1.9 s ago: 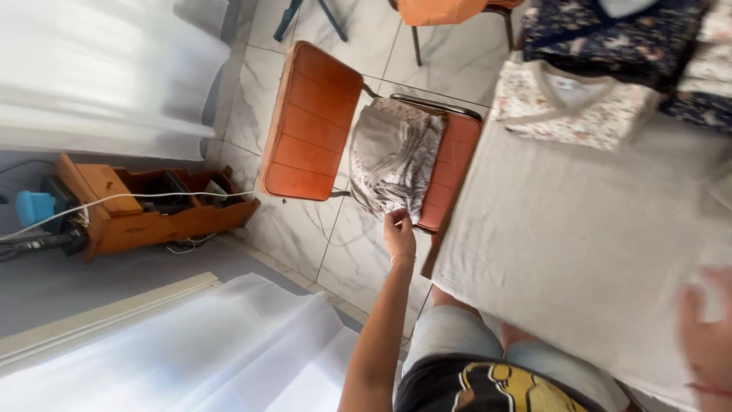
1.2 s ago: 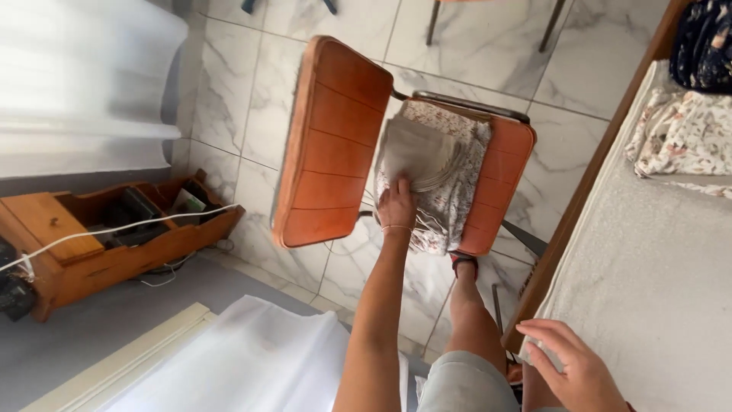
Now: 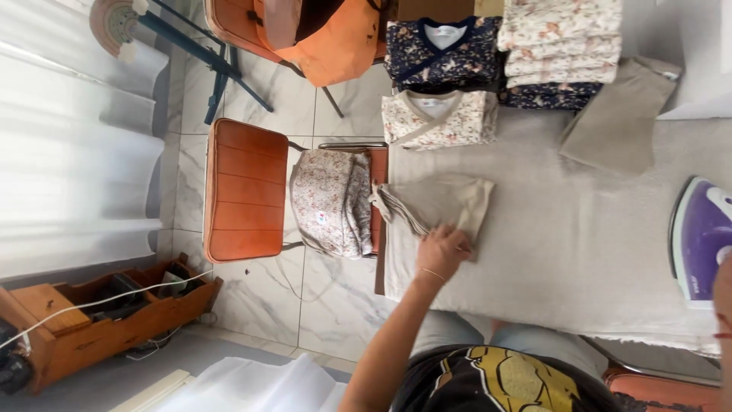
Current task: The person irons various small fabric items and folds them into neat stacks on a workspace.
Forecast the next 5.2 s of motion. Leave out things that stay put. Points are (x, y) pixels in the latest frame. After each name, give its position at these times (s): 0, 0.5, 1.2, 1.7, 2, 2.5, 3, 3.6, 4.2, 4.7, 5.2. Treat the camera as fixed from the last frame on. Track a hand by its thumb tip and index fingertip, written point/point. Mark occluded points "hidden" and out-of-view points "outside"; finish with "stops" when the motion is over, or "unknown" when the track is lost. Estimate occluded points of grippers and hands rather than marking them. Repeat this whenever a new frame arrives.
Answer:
purple and white iron: (702, 240) (707, 239) (676, 257) (606, 268) (587, 279) (591, 275) outside outside (606, 244) (637, 230) outside
beige baby hat: hidden (451, 214) (589, 270) (583, 274) (579, 261) (582, 259) (575, 266) (595, 242) (563, 243) (570, 244) (559, 236)
left hand: (472, 257)/(464, 248) (468, 239)/(465, 241) (537, 274)/(544, 264) (484, 267)/(477, 269) (458, 261)/(452, 276) (456, 262)/(451, 273) (516, 248)/(535, 252) (605, 300)/(602, 291) (519, 236)/(509, 232) (507, 236)/(501, 237) (566, 275)/(582, 275)
right hand: (714, 258)/(725, 257) (708, 243)/outside (681, 281)/(691, 246) (605, 289)/(597, 259) (589, 303)/(579, 268) (591, 295)/(587, 260) outside outside (607, 250)/(615, 221) (638, 225)/(650, 199) (645, 305)/(665, 305)

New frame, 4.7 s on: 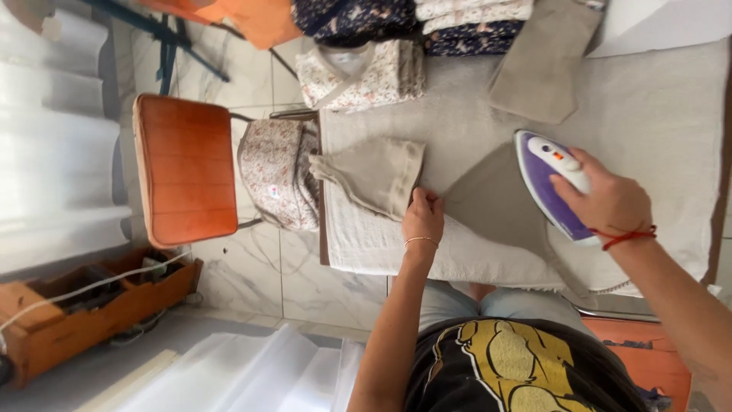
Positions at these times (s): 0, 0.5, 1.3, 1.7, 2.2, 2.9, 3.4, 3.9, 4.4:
purple and white iron: (557, 185) (645, 187) stops
beige baby hat: (498, 204) (481, 196) (481, 192) (481, 193) (478, 192) (479, 189) (481, 193) (487, 204) (509, 214)
left hand: (438, 200)/(433, 201) (490, 236)/(504, 235) (498, 207)/(505, 209) (509, 229)/(493, 216) (504, 225)/(510, 209) (502, 217)/(491, 207) (520, 219)/(517, 217) (511, 224)/(506, 216) (484, 218)/(476, 204)
right hand: (556, 180)/(571, 152) (566, 260)/(586, 259) (531, 234)/(525, 224) (511, 211)/(510, 207) (514, 203)/(520, 199) (510, 216)/(509, 213) (532, 210)/(531, 212) (523, 227)/(527, 196) (529, 207)/(529, 215)

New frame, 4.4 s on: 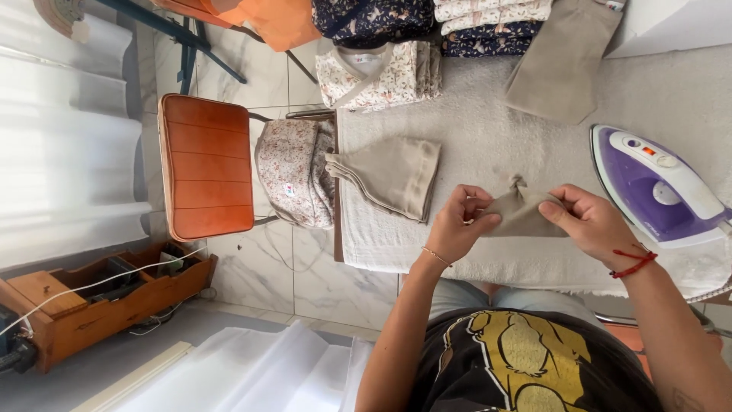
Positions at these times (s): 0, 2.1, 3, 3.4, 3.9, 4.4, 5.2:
purple and white iron: (655, 185) (645, 183) (524, 225) (584, 217) (644, 224) (508, 204) (683, 184)
beige baby hat: (520, 214) (390, 61) stops
beige baby hat: hidden (400, 166) (515, 228) (513, 226) (483, 209) (481, 212) (489, 210)
left hand: (496, 217)/(487, 203) (436, 196)/(422, 198) (437, 217)/(427, 218) (441, 214)/(432, 224) (572, 278)/(565, 267) (465, 269)/(457, 266) (549, 252)/(559, 234)
right hand: (541, 206)/(541, 215) (649, 188)/(655, 165) (521, 243)/(524, 213) (584, 218)/(606, 197) (645, 215)/(671, 198) (495, 214)/(490, 186) (620, 194)/(673, 153)

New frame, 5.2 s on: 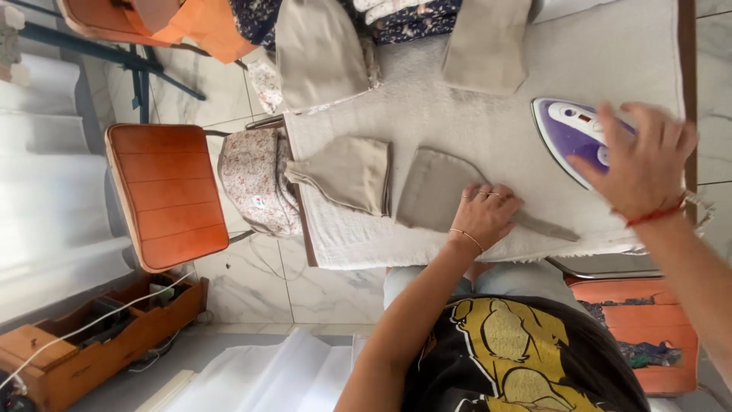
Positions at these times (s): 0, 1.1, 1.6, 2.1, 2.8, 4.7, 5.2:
purple and white iron: (589, 147) (589, 147) (589, 147) (589, 147) (589, 147) (601, 143) (568, 170)
beige baby hat: (446, 192) (446, 178) (443, 179) (445, 180) (442, 173) (309, 55) (309, 55)
beige baby hat: hidden hidden hidden hidden hidden (345, 161) (481, 205)
left hand: (511, 223)/(517, 205) (476, 205)/(474, 206) (465, 197)/(442, 185) (463, 196)/(449, 195) (456, 179)/(457, 164) (389, 185)/(374, 187) (434, 204)/(442, 197)
right hand: (564, 156)/(603, 109) (474, 183)/(469, 185) (458, 179)/(463, 177) (469, 190)/(459, 180) (460, 179)/(464, 178) (608, 153)/(618, 123) (583, 188)/(590, 137)

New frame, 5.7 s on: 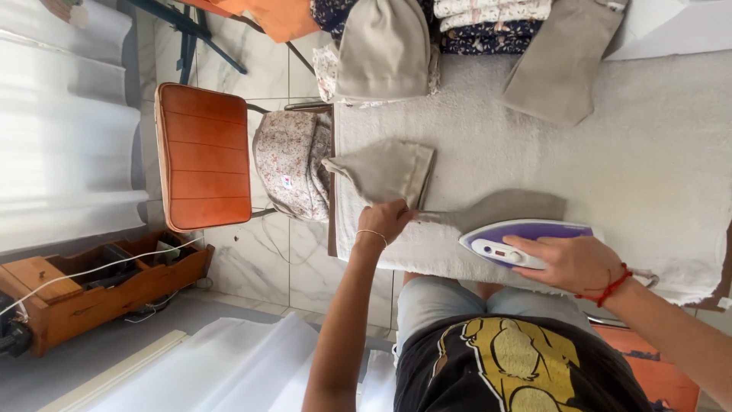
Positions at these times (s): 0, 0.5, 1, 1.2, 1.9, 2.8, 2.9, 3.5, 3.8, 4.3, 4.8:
purple and white iron: (526, 244) (623, 210) (643, 209) stops
beige baby hat: (512, 217) (511, 225) (520, 215) (521, 204) (495, 227) (501, 212) (503, 212) (506, 221) (487, 214) (458, 201) (473, 212)
left hand: (414, 212)/(399, 220) (418, 208)/(415, 207) (525, 238)/(507, 192) (508, 224)/(510, 224) (493, 245)/(486, 237) (482, 230)/(481, 226) (486, 235)/(481, 229) (492, 241)/(477, 245) (469, 218)/(476, 238) (504, 248)/(488, 233) (489, 228)/(481, 211)
right hand: (517, 270)/(506, 241) (621, 211)/(644, 184) (502, 200)/(502, 197) (547, 155)/(549, 149) (507, 213)/(496, 211) (559, 174)/(563, 163) (561, 178)/(565, 159) (561, 179)/(558, 182) (554, 159)/(550, 159) (511, 207)/(502, 216) (492, 203)/(492, 184)

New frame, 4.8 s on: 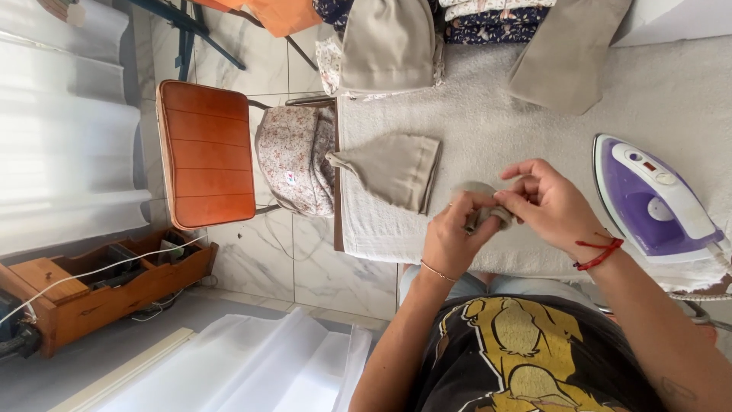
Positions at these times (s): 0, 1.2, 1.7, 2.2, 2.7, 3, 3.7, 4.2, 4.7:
purple and white iron: (652, 197) (652, 197) (652, 197) (652, 197) (652, 197) (652, 197) (658, 197) (662, 197) (563, 211)
beige baby hat: (480, 206) (491, 237) (440, 199) (396, 162) (394, 144) (405, 138) (390, 46) stops
beige baby hat: hidden hidden hidden hidden hidden hidden (402, 168) (497, 191) (527, 231)
left hand: (498, 221)/(491, 204) (490, 212)/(489, 216) (414, 194)/(413, 195) (383, 160)/(363, 162) (361, 136)/(354, 121) (331, 114)/(345, 93) (422, 214)/(412, 205) (539, 236)/(528, 227) (473, 216)/(453, 210)
right hand: (502, 196)/(501, 177) (512, 164)/(509, 171) (437, 189)/(432, 178) (380, 175)/(380, 104) (374, 150)/(393, 118) (424, 111)/(416, 111) unknown

